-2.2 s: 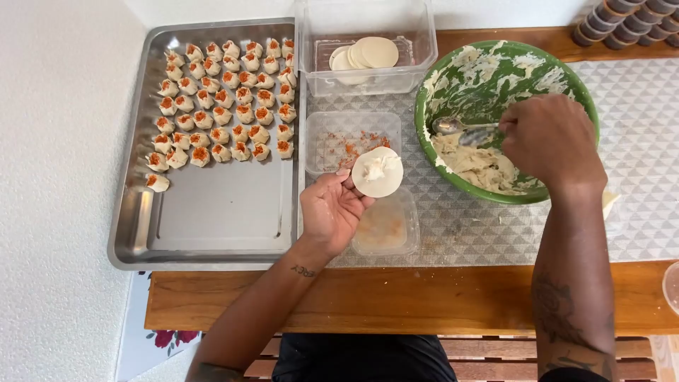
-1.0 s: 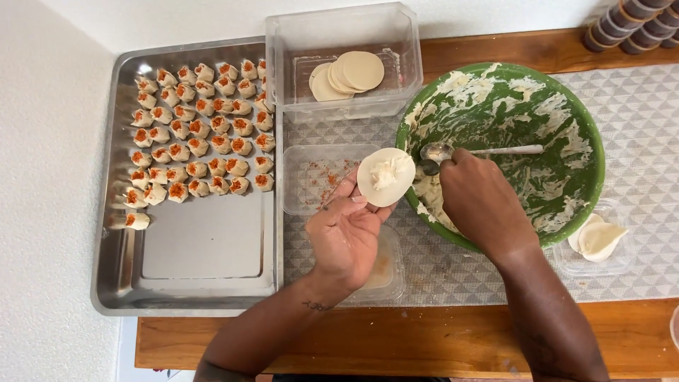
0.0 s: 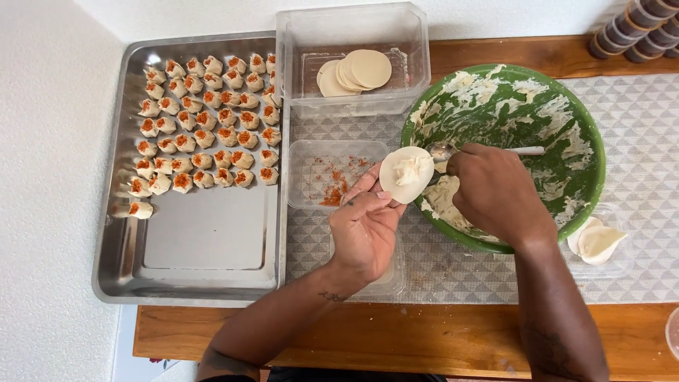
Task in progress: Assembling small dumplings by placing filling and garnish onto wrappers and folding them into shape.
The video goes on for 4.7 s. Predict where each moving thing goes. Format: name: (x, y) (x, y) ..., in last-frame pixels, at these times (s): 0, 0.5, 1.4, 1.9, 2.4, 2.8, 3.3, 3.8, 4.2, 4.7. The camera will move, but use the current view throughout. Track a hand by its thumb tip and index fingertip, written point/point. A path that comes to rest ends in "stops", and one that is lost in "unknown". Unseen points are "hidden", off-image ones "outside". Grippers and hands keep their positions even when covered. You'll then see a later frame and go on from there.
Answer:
short metal spoon: (443, 168) (445, 168) (454, 159) (458, 154) (473, 146) (444, 170) (447, 177) (451, 168) (481, 138) (462, 149)
left hand: (382, 198)/(389, 161) (381, 192)/(392, 162) (382, 193)/(390, 159) (376, 190)/(394, 158) (367, 183)/(385, 160) (372, 185)/(385, 154) (378, 189)/(392, 156) (382, 193)/(394, 160) (379, 191)/(394, 162) (374, 191)/(385, 158)
right hand: (467, 184)/(461, 179) (474, 176)/(456, 176) (451, 169)/(446, 177) (484, 151)/(478, 179) (498, 141)/(490, 160) (466, 189)/(467, 190) (482, 183)/(461, 185) (457, 166)/(461, 189) (498, 137)/(499, 154) (469, 170)/(446, 184)

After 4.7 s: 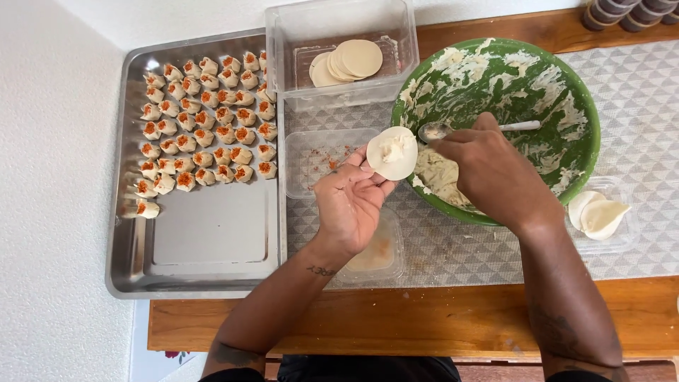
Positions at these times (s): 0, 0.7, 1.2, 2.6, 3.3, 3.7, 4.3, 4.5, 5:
filled round dumpling wrapper: (393, 153) (392, 153) (392, 152) (395, 156) (383, 173) (354, 199) (338, 210) (342, 207) (329, 191)
short metal spoon: (452, 128) (430, 144) (438, 158) (467, 166) (483, 126) (385, 200) (361, 227) (360, 220) (337, 226)
left hand: (366, 174)/(377, 141) (368, 173)/(379, 139) (372, 173)/(381, 137) (370, 169)/(385, 144) (341, 190)/(373, 154) (310, 214)/(337, 182) (285, 216)/(327, 188) (287, 211)/(330, 183) (279, 198)/(316, 169)
right hand: (458, 147)/(438, 163) (463, 150)/(452, 150) (463, 163)/(458, 168) (499, 152)/(473, 158) (519, 119)/(507, 127) (422, 190)/(407, 190) (399, 219)/(388, 213) (396, 215)/(386, 209) (372, 221)/(367, 217)

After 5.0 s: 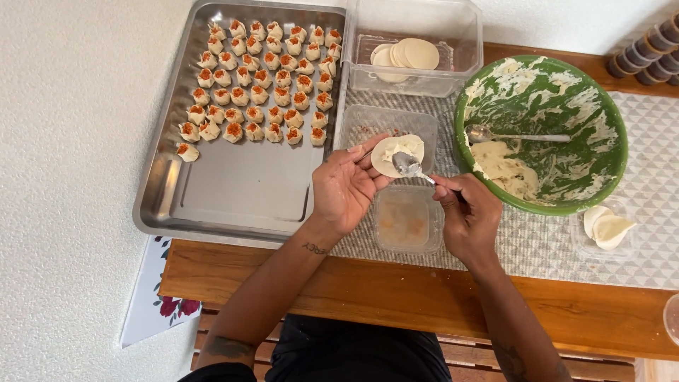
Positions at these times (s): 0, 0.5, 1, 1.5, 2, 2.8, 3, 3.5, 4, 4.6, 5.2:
filled round dumpling wrapper: (397, 155) (388, 165) (372, 159) (376, 156) (400, 175) (401, 198) (398, 192) (395, 183) (403, 172) (412, 174) (421, 181)
short metal spoon: (423, 175) (419, 186) (429, 184) (534, 155) (477, 154) stops
left hand: (351, 152)/(384, 135) (339, 157)/(371, 143) (333, 155)/(359, 141) (343, 159)/(357, 131) (362, 166)/(393, 154) (406, 192)/(407, 167) (394, 188)/(396, 166) (389, 174)/(398, 154) (404, 165)/(408, 135) (416, 168)/(423, 144) (407, 163)/(414, 136)
right hand: (439, 184)/(434, 181) (435, 189)/(429, 185) (445, 187)/(439, 184) (550, 162)/(550, 161) (449, 209)/(441, 180) (428, 222)/(419, 202) (434, 196)/(437, 181) (410, 191)/(420, 174) (421, 174)/(420, 161) (424, 184)/(421, 167) (443, 186)/(440, 173)

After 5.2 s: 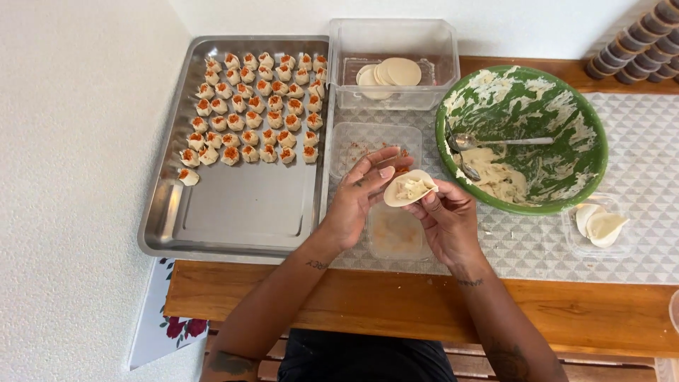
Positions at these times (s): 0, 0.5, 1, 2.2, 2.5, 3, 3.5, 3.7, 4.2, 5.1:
filled round dumpling wrapper: (410, 189) (395, 186) (389, 194) (381, 206) (383, 210) (378, 203) (375, 197) (384, 199) (387, 208) (378, 195)
left hand: (389, 172)/(396, 147) (417, 210)/(423, 182) (406, 219)/(412, 155) (423, 233)/(422, 170) (426, 238)/(425, 173) (421, 232)/(422, 171) (416, 226)/(406, 156) (419, 238)/(410, 156) (426, 235)/(418, 167) (410, 224)/(398, 154)
right hand: (430, 193)/(426, 180) (411, 185)/(412, 170) (410, 187)/(406, 177) (407, 195)/(404, 193) (405, 196)/(402, 199) (400, 196)/(401, 191) (402, 196)/(404, 182) (395, 202)/(402, 186) (407, 194)/(405, 193) (398, 202)/(401, 187)

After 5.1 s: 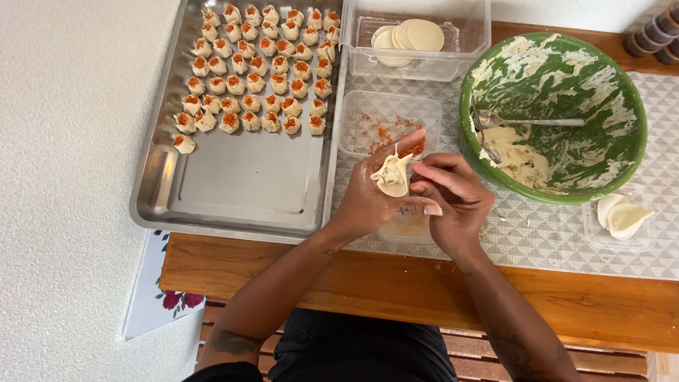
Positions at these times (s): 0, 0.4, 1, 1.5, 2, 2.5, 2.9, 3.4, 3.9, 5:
filled round dumpling wrapper: (392, 175) (408, 184) (399, 179) (401, 176) (407, 176) (404, 186) (395, 179) (396, 181) (392, 175) (392, 176)
left hand: (426, 210)/(418, 130) (448, 222)/(428, 125) (449, 219)/(435, 127) (441, 232)/(423, 127) (454, 232)/(429, 128) (445, 233)/(434, 138) (437, 220)/(428, 140) (440, 222)/(433, 148) (436, 204)/(418, 136) (432, 200)/(420, 141)

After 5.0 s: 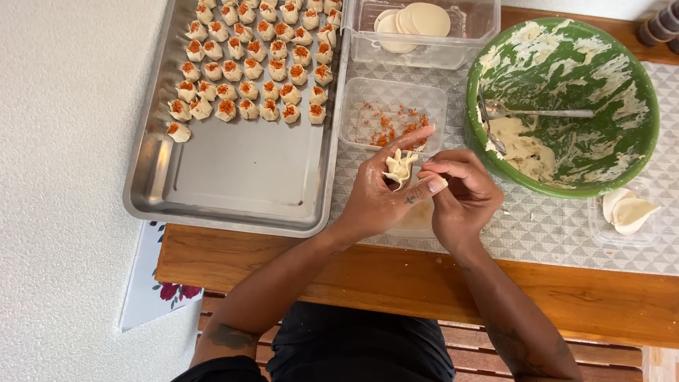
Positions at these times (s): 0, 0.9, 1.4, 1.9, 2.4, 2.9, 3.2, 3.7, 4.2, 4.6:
filled round dumpling wrapper: (399, 168) (401, 175) (386, 157) (381, 143) (403, 154) (433, 171) (425, 172) (419, 176) stops
left hand: (440, 194)/(429, 131) (450, 202)/(439, 132) (428, 165)/(412, 112) (401, 168)/(395, 101) (398, 188)/(420, 100) (412, 205)/(433, 128) (417, 177)/(427, 144) (419, 191)/(421, 154) (413, 181)/(407, 150) (419, 185)/(411, 150)
right hand: (423, 168)/(427, 167) (415, 172)/(413, 170) (440, 154)/(439, 135) (406, 200)/(408, 203) (424, 187)/(412, 185) (424, 179)/(434, 161) (426, 175)/(432, 165) (423, 174)/(427, 165) (413, 185)/(422, 154) (423, 172)/(419, 159)

